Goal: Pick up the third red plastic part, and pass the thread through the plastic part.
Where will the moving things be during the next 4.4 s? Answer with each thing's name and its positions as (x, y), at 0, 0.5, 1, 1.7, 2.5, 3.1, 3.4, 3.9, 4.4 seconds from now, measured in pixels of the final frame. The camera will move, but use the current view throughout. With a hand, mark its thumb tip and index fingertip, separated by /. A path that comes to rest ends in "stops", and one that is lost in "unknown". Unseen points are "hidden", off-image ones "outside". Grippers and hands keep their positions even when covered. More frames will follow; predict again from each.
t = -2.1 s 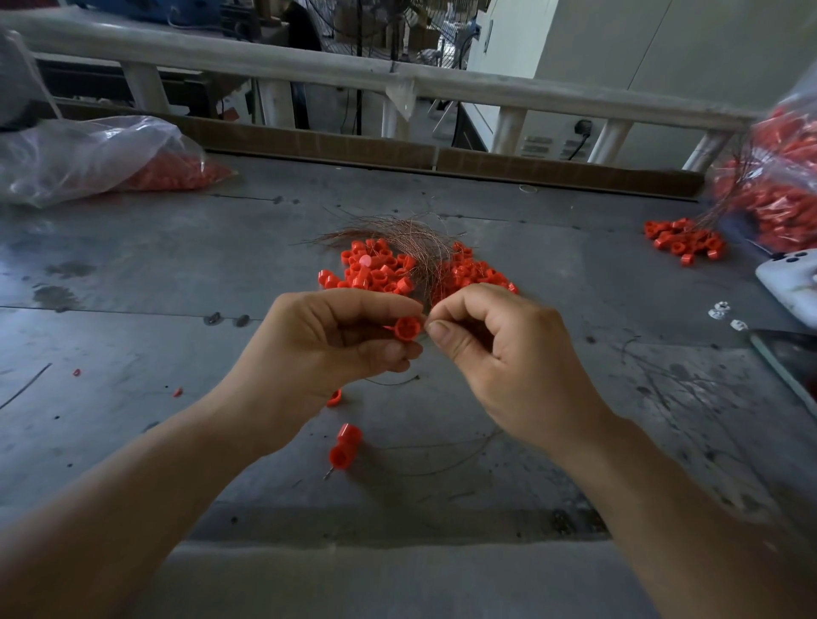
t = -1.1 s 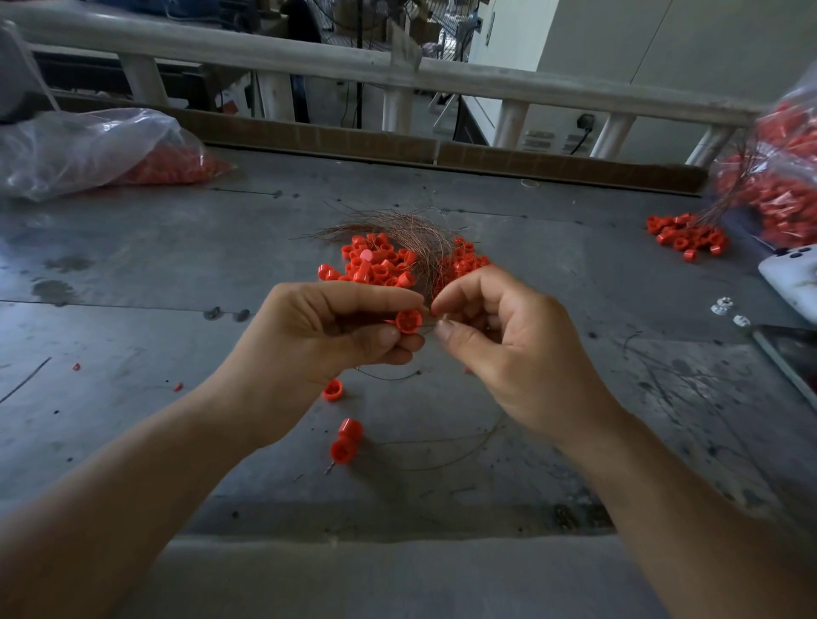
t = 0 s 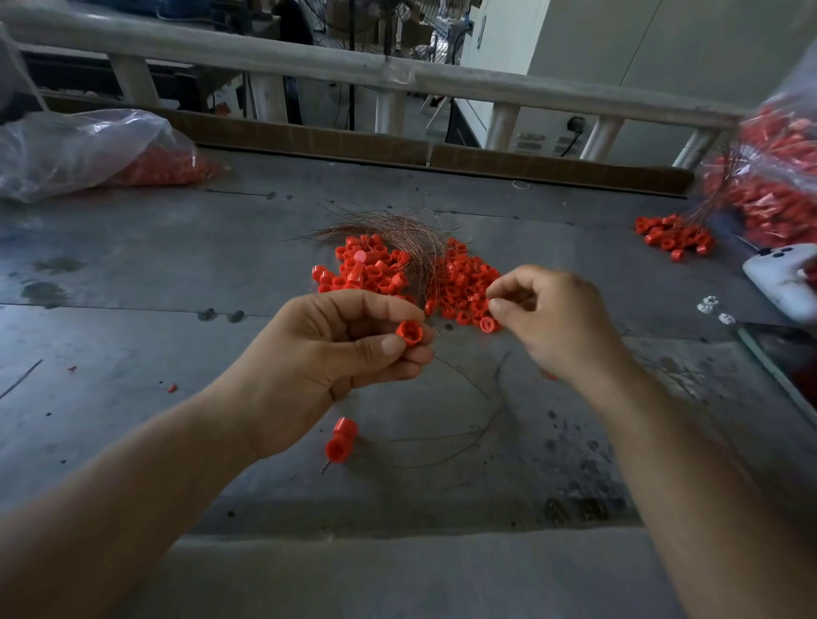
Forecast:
red plastic cap: (410, 333) (410, 336) (406, 335) (405, 337) (396, 338) (398, 343) (399, 348) (408, 361) hidden
small red plastic insert: (488, 324) (489, 319) (453, 301) (438, 311) (407, 337) (405, 342) (404, 348) hidden hidden
left hand: (395, 356)/(427, 332) (397, 358)/(429, 333) (396, 354)/(429, 326) (398, 356)/(428, 332) (396, 356)/(410, 332) (395, 361)/(408, 340) (394, 363)/(420, 352) (397, 370)/(422, 330) (423, 375)/(428, 301)
right hand: (487, 298)/(480, 298) (482, 309)/(481, 310) (457, 304)/(439, 290) (445, 324)/(425, 298) (394, 352)/(388, 319) (392, 356)/(390, 325) (393, 358)/(392, 323) (383, 372)/(373, 356) (393, 366)/(389, 371)

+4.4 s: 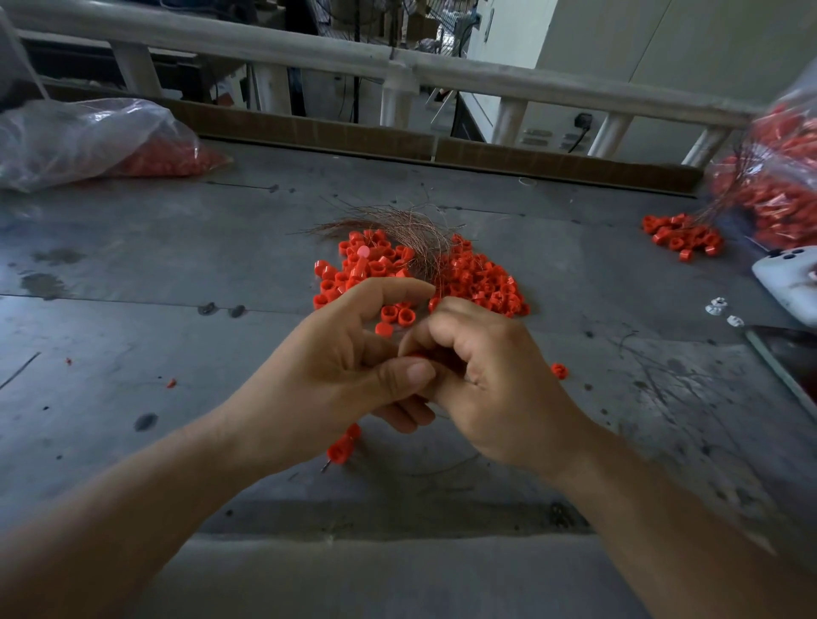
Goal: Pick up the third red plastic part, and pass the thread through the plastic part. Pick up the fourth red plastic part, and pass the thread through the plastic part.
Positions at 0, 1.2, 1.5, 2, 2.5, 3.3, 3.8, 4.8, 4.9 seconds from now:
red plastic cap: hidden (370, 375) (350, 444) (360, 494) stops
red plastic cap: hidden (354, 316) (354, 316) (355, 317) (343, 311) (391, 366) (396, 367) (409, 329) (409, 328)
thin copper thread: hidden (405, 376) (398, 432) (482, 514) stops
left hand: (433, 373)/(438, 298) (333, 277)/(346, 272) (339, 311)/(350, 302) (357, 321)/(361, 302) (347, 312)/(358, 301) (398, 378)/(414, 363) (398, 381)/(419, 358) (411, 368)/(431, 320) (410, 367)/(433, 322)
right hand: (401, 364)/(397, 368) (407, 376)/(405, 375) (393, 420)/(383, 412) (397, 388)/(402, 383) (459, 332)/(417, 315) (456, 311)/(445, 302) (466, 304)/(456, 297) (442, 301)/(448, 300) (439, 304)/(444, 306)

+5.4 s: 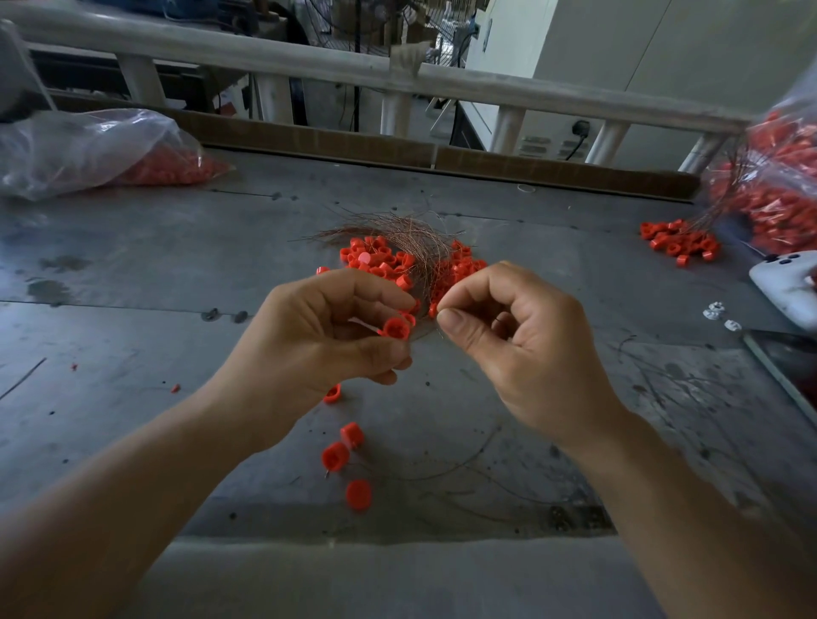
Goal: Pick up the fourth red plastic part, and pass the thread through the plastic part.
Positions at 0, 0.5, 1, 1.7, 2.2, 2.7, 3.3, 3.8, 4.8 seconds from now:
red plastic cap: (397, 328) (400, 327) (410, 312) (408, 314) (408, 314) (416, 323) (416, 325) (418, 334) (409, 335)
thin copper thread: (428, 319) (417, 323) (428, 311) (429, 312) (433, 342) (454, 392) (451, 405) (445, 422) (427, 425)
small red plastic insert: hidden hidden hidden hidden hidden (503, 328) (504, 326) (478, 301) (441, 313)
left hand: (410, 364)/(417, 321) (414, 364)/(428, 320) (410, 349)/(424, 294) (393, 337)/(423, 292) (394, 342)/(426, 308) (406, 344)/(432, 322) (402, 345)/(434, 325) (406, 351)/(435, 329) (397, 352)/(429, 329)
right hand: (431, 313)/(437, 316) (414, 324)/(413, 331) (427, 312)/(426, 322) (428, 314)/(426, 324) (420, 334)/(446, 305) (496, 287)/(498, 292) (496, 324)/(497, 318) (470, 296)/(461, 291) (445, 315)/(427, 303)

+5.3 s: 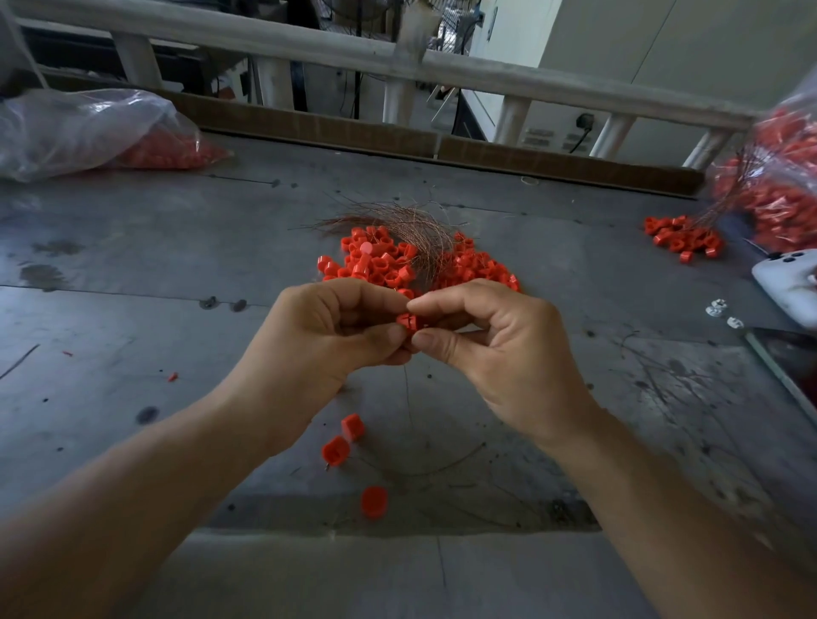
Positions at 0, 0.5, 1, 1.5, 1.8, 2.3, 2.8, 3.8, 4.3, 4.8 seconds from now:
red plastic cap: (406, 324) (409, 328) (413, 338) (414, 335) (418, 328) (423, 342) (426, 347) (395, 285) hidden hidden
thin copper thread: (411, 415) (404, 417) (398, 423) (398, 422) (410, 421) (405, 422) (405, 414) (406, 397) (420, 327) (408, 388)
left hand: (403, 344)/(417, 314) (408, 345)/(424, 316) (407, 359)/(424, 329) (414, 355)/(435, 330) (416, 352)/(438, 325) (415, 359)/(447, 330) (468, 393)/(446, 280) (381, 298)/(421, 283) (378, 300)/(374, 300) (389, 404)/(380, 402)
right hand: (404, 337)/(403, 296) (409, 337)/(406, 298) (411, 348)/(409, 319) (413, 347)/(412, 319) (413, 336)/(415, 306) (407, 358)/(395, 288) (411, 353)/(404, 347) (416, 309)/(389, 310) (446, 308)/(445, 312) (422, 383)/(428, 388)

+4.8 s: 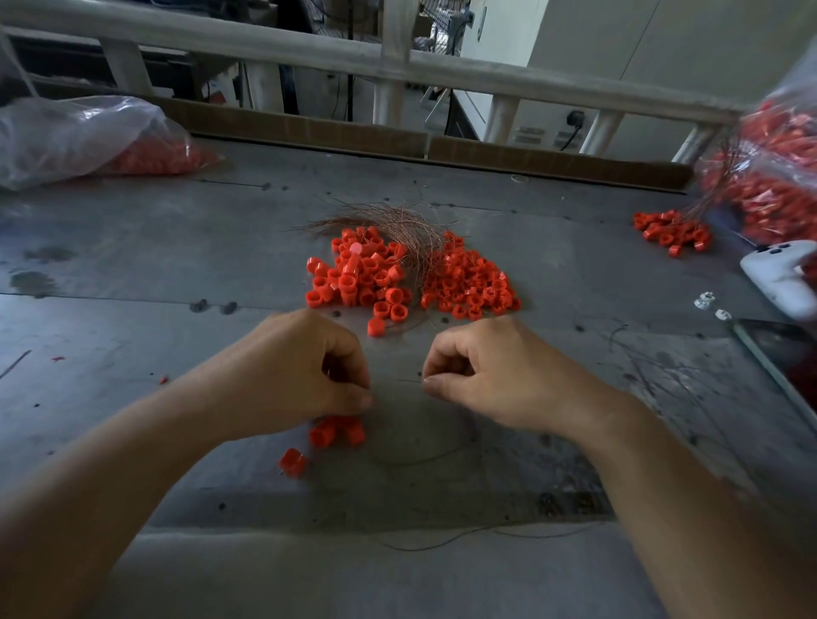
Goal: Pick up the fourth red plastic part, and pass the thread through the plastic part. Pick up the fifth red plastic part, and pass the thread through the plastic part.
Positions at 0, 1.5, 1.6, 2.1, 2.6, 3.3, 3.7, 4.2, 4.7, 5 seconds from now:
red plastic cap: hidden hidden (358, 322) (344, 322) (363, 326) (357, 330) (364, 325) (376, 318) (391, 315) (379, 321)
thin copper thread: (398, 387) (423, 399) stops
thin copper thread: hidden hidden hidden (409, 357) (416, 354) (418, 340) (400, 330) (433, 294) (430, 299) (428, 300)
left hand: (378, 402)/(368, 401) (370, 328)/(391, 312) (374, 329)/(388, 291) (372, 333)/(379, 317) (366, 338)/(384, 317) (374, 336)/(398, 301) (384, 330)/(395, 319) (390, 348)/(402, 305) (393, 347)/(411, 307) (398, 364)/(401, 317)
right hand: (410, 382)/(416, 386) (441, 321)/(436, 317) (426, 327)/(413, 312) (408, 340)/(414, 340) (419, 340)/(423, 330) (414, 331)/(426, 332) (397, 335)/(399, 323) (449, 272)/(447, 284) (434, 281)/(440, 294) (431, 285)/(437, 295)

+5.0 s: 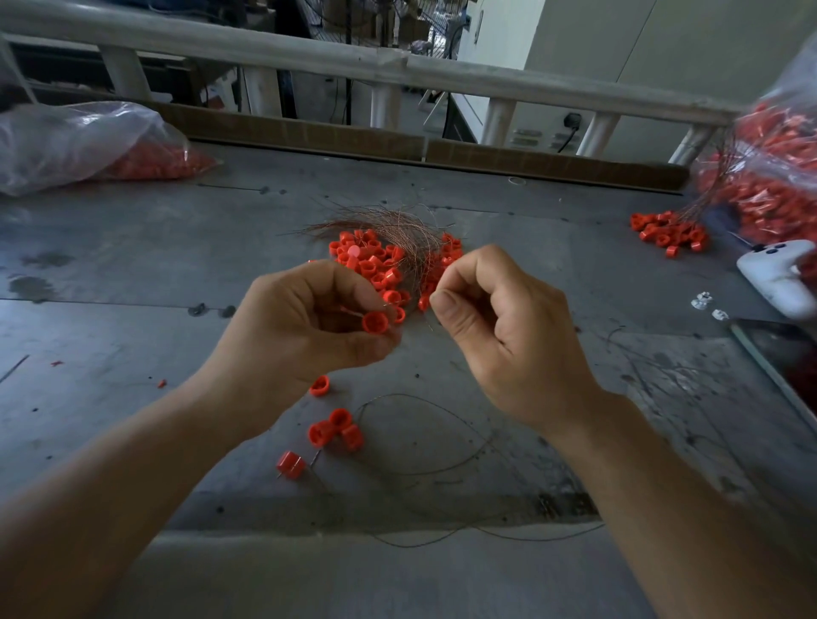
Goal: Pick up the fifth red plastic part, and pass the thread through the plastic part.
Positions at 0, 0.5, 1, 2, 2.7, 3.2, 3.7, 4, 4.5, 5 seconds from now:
red plastic cap: (375, 323) (384, 312) (380, 309) (391, 302) (394, 312) (398, 315) (395, 310) (401, 314) (398, 321) (397, 323)
thin copper thread: (425, 301) (423, 305) (405, 316) (416, 306) (420, 318) (456, 382) (457, 384) (460, 388) (441, 399) (434, 402)
small red plastic insert: hidden hidden hidden hidden hidden (481, 319) (486, 315) (488, 316) (454, 299) (418, 315)
left hand: (394, 365)/(397, 319) (388, 343)/(402, 299) (391, 347)/(400, 305) (378, 324)/(407, 285) (378, 341)/(413, 308) (382, 347)/(416, 314) (384, 339)/(413, 308) (388, 341)/(420, 312) (387, 342)/(421, 312) (388, 342)/(417, 320)
right hand: (428, 286)/(434, 296) (426, 290)/(430, 302) (408, 305)/(415, 318) (421, 297)/(426, 310) (408, 316)/(412, 331) (464, 287)/(461, 297) (480, 317)/(478, 305) (479, 318)/(483, 307) (433, 319)/(434, 283) (408, 337)/(405, 297)

